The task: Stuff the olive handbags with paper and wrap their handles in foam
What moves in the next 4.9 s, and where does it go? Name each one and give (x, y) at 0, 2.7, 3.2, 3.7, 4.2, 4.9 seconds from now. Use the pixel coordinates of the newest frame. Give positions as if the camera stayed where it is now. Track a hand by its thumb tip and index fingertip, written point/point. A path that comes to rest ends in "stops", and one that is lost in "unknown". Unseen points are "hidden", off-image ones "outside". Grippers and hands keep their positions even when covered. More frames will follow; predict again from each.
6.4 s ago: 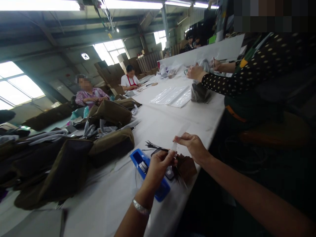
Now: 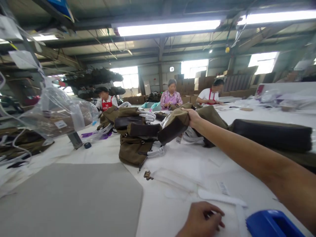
right hand: (180, 106)/(177, 109) (238, 152)/(234, 149) unknown

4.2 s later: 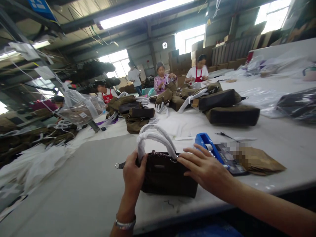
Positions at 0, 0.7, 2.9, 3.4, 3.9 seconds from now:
olive handbag with foam-wrapped handles: (165, 175) (171, 180) (170, 194) (170, 190) (172, 191)
left hand: (145, 154)/(141, 150) (166, 169)/(171, 164) unknown
right hand: (185, 168)/(178, 161) (193, 180)/(187, 168) (179, 162)/(185, 163) (179, 161)/(184, 163) (179, 160)/(183, 160)

